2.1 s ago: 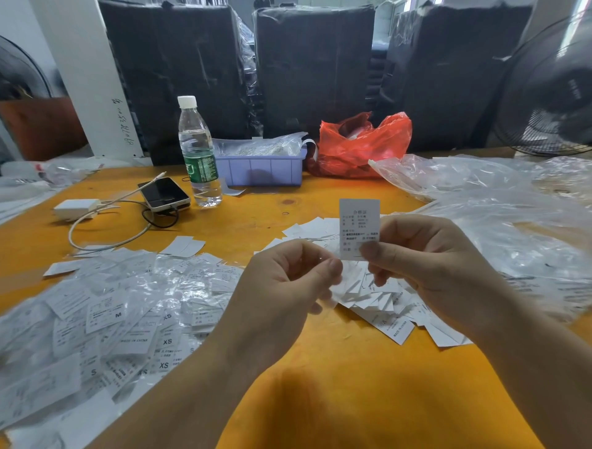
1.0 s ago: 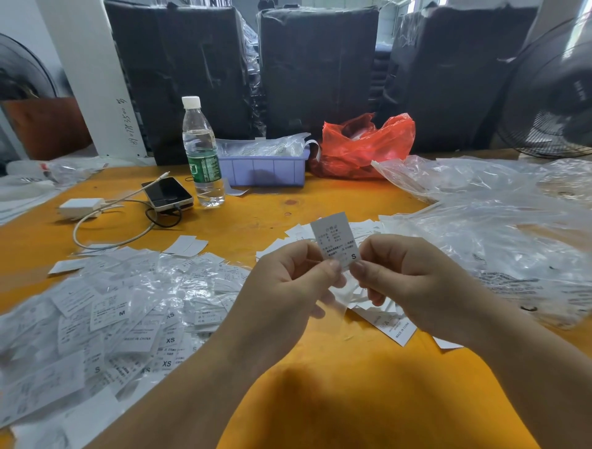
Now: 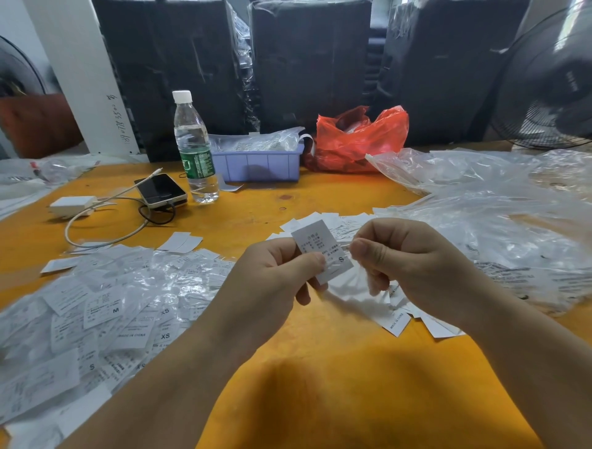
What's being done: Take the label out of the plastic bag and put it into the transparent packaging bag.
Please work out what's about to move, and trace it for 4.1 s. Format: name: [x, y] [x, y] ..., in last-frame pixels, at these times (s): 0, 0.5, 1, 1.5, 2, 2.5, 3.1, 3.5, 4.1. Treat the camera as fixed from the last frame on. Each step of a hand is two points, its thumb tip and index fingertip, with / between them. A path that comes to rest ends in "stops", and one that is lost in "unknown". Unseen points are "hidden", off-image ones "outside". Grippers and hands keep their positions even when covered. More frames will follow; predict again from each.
white paper label, size S: [322, 251] [325, 245] [328, 259] [326, 261] [347, 287] [348, 273] [326, 281] [263, 282] hidden
small transparent packaging bag: [344, 280] [342, 282] [341, 279] [337, 280] [347, 287] [347, 273] [326, 279] [264, 276] hidden
left hand: [319, 254]/[337, 262] [324, 252]/[339, 260] [307, 239]/[323, 246] [304, 236]/[316, 249] [331, 262]/[342, 266] [325, 259]/[333, 251] [306, 246]/[315, 223] [245, 239]/[261, 245] [322, 283]/[326, 263]
right hand: [353, 245]/[357, 265] [341, 271]/[328, 278] [336, 272]/[337, 288] [336, 273]/[337, 290] [338, 270]/[333, 283] [338, 261]/[338, 273] [340, 257]/[339, 266] [337, 258]/[339, 269] [344, 267]/[348, 271]

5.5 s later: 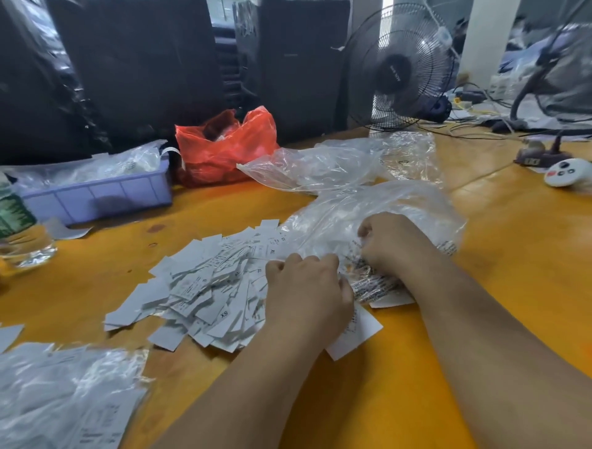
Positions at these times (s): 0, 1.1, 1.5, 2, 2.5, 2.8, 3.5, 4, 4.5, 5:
small transparent packaging bag: hidden hidden hidden hidden [237, 361] [267, 385] [264, 432] [254, 430] [243, 428] [221, 380]
small transparent packaging bag: hidden hidden hidden hidden [196, 359] [202, 420] [171, 414] hidden hidden hidden
large clear plastic bag with black print: [375, 231] [347, 243] [355, 240] [348, 241] [359, 242] stops
left hand: [344, 268]/[335, 262] [217, 335]/[215, 324] [215, 374]/[214, 370] [219, 374]/[219, 370] [157, 319]/[185, 334] [186, 366]/[195, 363] [156, 355]/[160, 352] [143, 346]/[151, 337] [148, 335]/[150, 331] [145, 329]/[146, 333]
right hand: [366, 243]/[359, 237] [363, 202]/[357, 195] [390, 210]/[376, 216] [359, 194]/[358, 194] [203, 353]/[205, 355] [194, 362]/[199, 353] [230, 379]/[185, 379] [184, 405]/[160, 402] [213, 444]/[203, 403] [229, 352]/[210, 374]

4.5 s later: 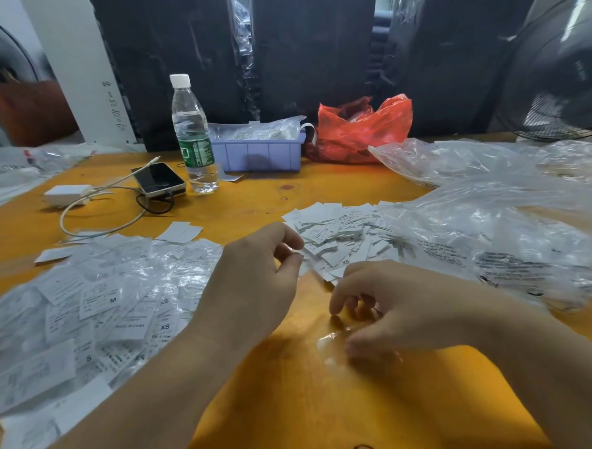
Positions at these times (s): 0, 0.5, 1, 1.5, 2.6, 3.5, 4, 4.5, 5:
white paper label, size XS: hidden hidden hidden hidden hidden hidden [294, 257] [290, 221] [309, 233]
small transparent packaging bag: [356, 347] [344, 306] [323, 284] [339, 274] [362, 248] [361, 251] [338, 277] [324, 287] [326, 276]
left hand: [301, 251]/[307, 247] [306, 243]/[310, 244] [330, 251]/[339, 248] [323, 262]/[327, 276] [325, 267]/[326, 269] [344, 250]/[325, 263] [284, 243]/[283, 241] [284, 222]/[296, 225] [323, 258]/[326, 267]
right hand: [335, 344]/[328, 316] [354, 287]/[342, 295] [325, 289]/[315, 296] [339, 267]/[340, 279] [372, 241]/[370, 245] [378, 238]/[376, 240] [347, 269]/[353, 276] [330, 289]/[326, 291] [333, 270]/[325, 271]

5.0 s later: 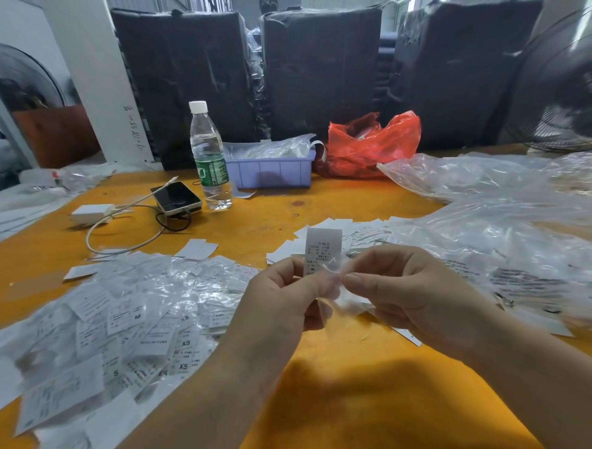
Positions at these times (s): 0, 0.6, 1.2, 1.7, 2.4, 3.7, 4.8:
white paper label, size XS: [323, 253] [327, 267] [339, 266] [351, 269] [377, 229] [355, 272] [364, 252]
left hand: [337, 277]/[340, 286] [328, 266]/[348, 285] [348, 282]/[350, 283] [341, 270]/[334, 271] [328, 264]/[329, 267] [321, 258]/[332, 270] [347, 288]/[334, 289]
right hand: [347, 290]/[339, 290] [345, 292]/[354, 287] [341, 302]/[332, 277] [345, 292]/[341, 289] [376, 256]/[353, 238] [355, 295]/[330, 284] [362, 273]/[340, 263]

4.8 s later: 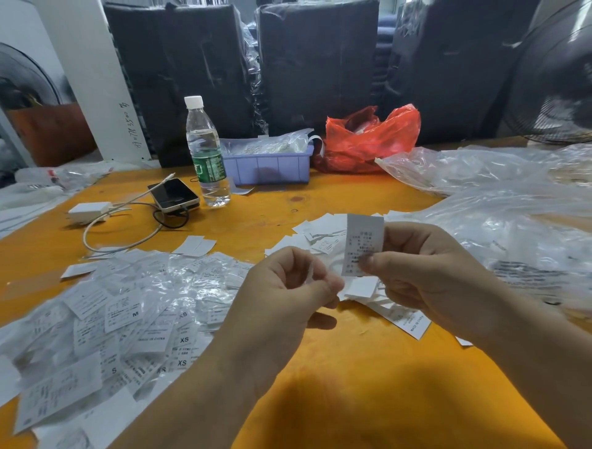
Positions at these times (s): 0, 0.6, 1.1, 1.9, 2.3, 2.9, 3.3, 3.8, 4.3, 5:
white paper label, size XS: [363, 245] [356, 268] [375, 231] [373, 239] [363, 249] [352, 253] [351, 255] [349, 262] [351, 266] [374, 234]
small transparent packaging bag: [333, 287] [345, 311] [345, 282] [349, 286] [348, 290] [348, 289] [345, 287] [343, 291] [339, 292] [337, 277]
left hand: [346, 282]/[333, 283] [339, 274]/[352, 286] [338, 276]/[336, 280] [346, 276]/[345, 279] [346, 276]/[348, 280] [340, 273]/[348, 288] [333, 263]/[343, 277] [333, 267]/[350, 275] [336, 280]/[341, 269] [322, 278]/[335, 266]
right hand: [360, 266]/[338, 257] [355, 282]/[333, 273] [372, 253]/[349, 237] [365, 253]/[347, 244] [357, 265]/[340, 257] [363, 260]/[364, 271] [357, 270]/[358, 280] [354, 279]/[346, 283] [349, 285]/[342, 284] [372, 242]/[372, 257]

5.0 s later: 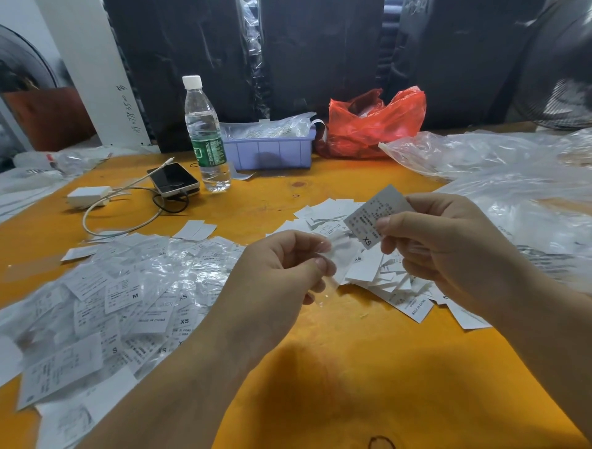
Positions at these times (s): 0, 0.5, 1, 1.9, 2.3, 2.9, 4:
white paper label, size XS: [377, 216] [378, 232] [370, 240] [376, 238] [381, 225] [381, 227] [355, 242]
small transparent packaging bag: [339, 259] [345, 272] [358, 280] [351, 272] [343, 262] [344, 264] [354, 275]
left hand: [324, 261]/[336, 248] [331, 268]/[343, 255] [346, 269]/[351, 261] [335, 256]/[343, 267] [324, 243]/[332, 264] [330, 243]/[338, 268] [342, 254]/[350, 267]
right hand: [375, 224]/[374, 239] [377, 239]/[370, 253] [365, 247]/[367, 263] [380, 249]/[367, 258] [388, 233]/[391, 244] [387, 238]/[383, 243] [370, 234]/[363, 245]

